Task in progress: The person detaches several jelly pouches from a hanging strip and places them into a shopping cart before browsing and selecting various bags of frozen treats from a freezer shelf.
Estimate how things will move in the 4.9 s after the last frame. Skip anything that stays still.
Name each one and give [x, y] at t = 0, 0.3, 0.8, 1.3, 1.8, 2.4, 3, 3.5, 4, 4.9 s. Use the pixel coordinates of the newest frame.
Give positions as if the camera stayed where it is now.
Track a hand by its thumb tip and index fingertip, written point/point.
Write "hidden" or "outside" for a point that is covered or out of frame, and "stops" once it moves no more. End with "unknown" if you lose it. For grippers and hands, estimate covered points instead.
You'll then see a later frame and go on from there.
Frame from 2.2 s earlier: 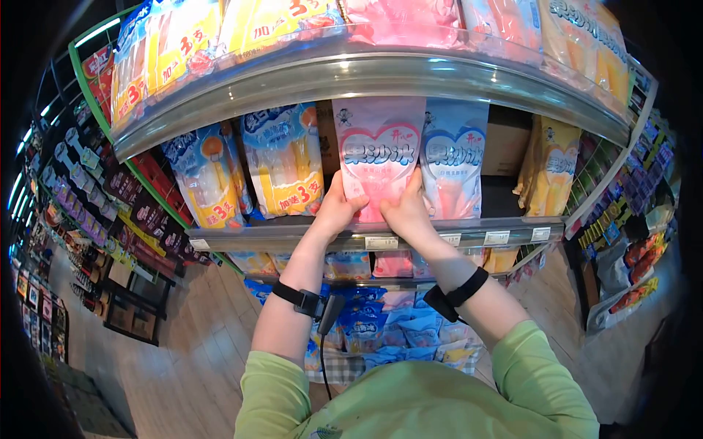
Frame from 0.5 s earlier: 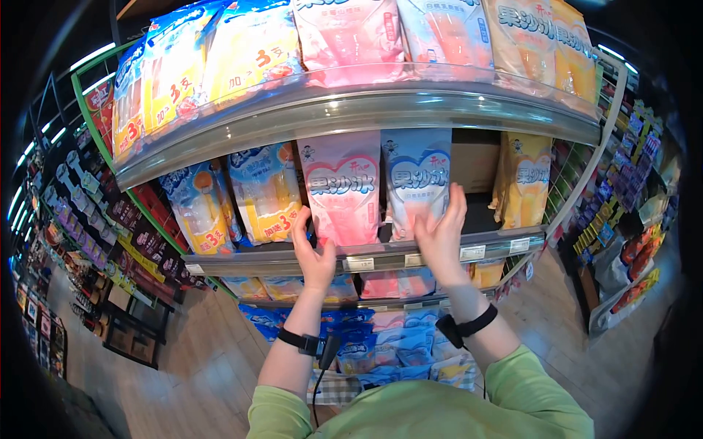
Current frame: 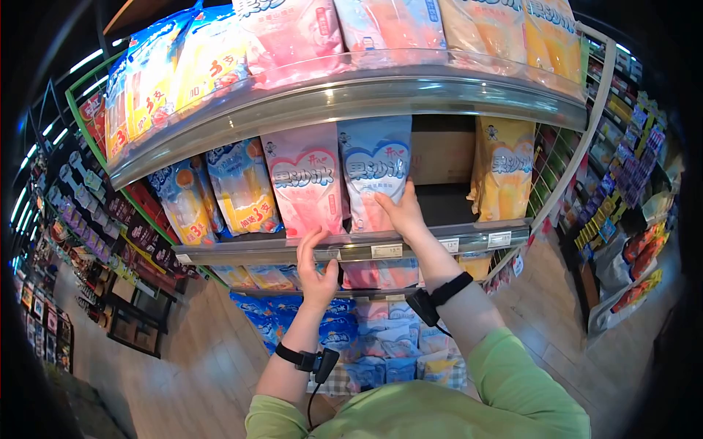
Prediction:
yellow ice pop bag: hidden hidden outside outside outside hidden outside outside [358, 413] [459, 317]
left hand: [333, 261]/[326, 236] [333, 288]/[326, 262] outside outside unknown
right hand: [377, 196]/[407, 178] [380, 198]/[402, 181] [337, 360]/[323, 346] outside outside unknown

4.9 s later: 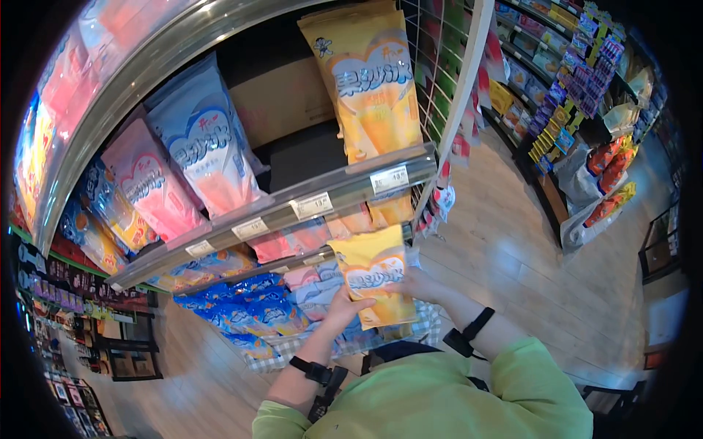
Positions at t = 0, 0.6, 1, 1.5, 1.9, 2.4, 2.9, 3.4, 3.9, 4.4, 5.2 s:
yellow ice pop bag: [375, 277] [405, 121] [377, 91] [376, 84] [377, 88] [381, 87] [390, 88] stops
left hand: [374, 302]/[369, 282] [376, 145]/[354, 113] [367, 133]/[343, 103] [380, 138]/[363, 105] [366, 101]/[331, 92] [362, 86]/[357, 86] [319, 258]/[321, 240] outside outside outside outside
right hand: [388, 291]/[387, 285] [426, 114]/[413, 88] [407, 118]/[428, 84] [396, 111]/[405, 86] [406, 121]/[427, 96] [408, 111]/[431, 96] [373, 215]/[368, 180] [269, 407]/[259, 399] outside outside outside

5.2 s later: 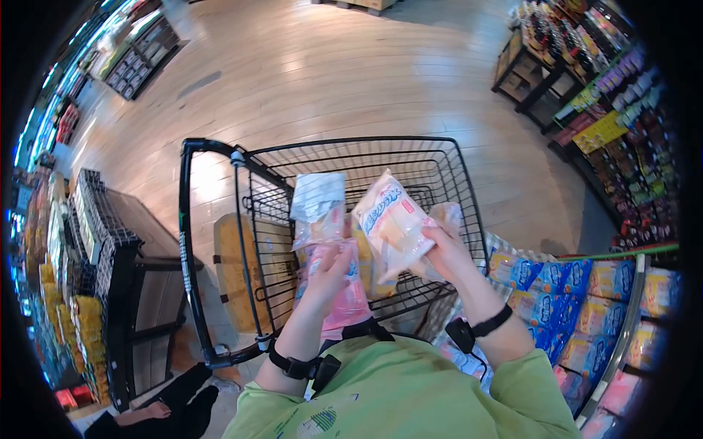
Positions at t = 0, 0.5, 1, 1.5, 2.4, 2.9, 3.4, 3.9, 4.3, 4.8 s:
pale peach ice pop bag: [393, 225] [505, 261] [577, 329] [575, 402] hidden outside stops
left hand: [348, 251]/[339, 247] [500, 253]/[501, 246] [578, 341]/[584, 325] [604, 393]/[602, 389] outside outside outside outside [557, 403]/[559, 398] [426, 352]/[425, 344]
right hand: [426, 228]/[416, 220] [541, 317]/[528, 296] [569, 359]/[571, 341] [557, 417]/[561, 404] outside outside outside outside [578, 427]/[582, 423] [499, 345]/[495, 337]

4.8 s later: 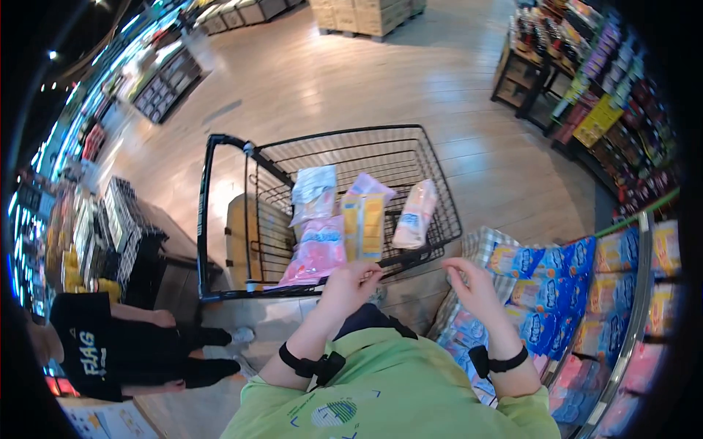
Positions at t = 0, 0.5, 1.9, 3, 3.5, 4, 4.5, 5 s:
yellow ice pop bag: [364, 225] [364, 225] [420, 216] [547, 302] [565, 408] hidden hidden hidden
left hand: [378, 276]/[378, 270] [312, 253]/[305, 242] [402, 201]/[406, 187] [619, 277]/[617, 279] unknown
right hand: [454, 271]/[449, 264] [369, 217]/[380, 218] [468, 235]/[470, 214] [558, 365]/[569, 342] outside unknown

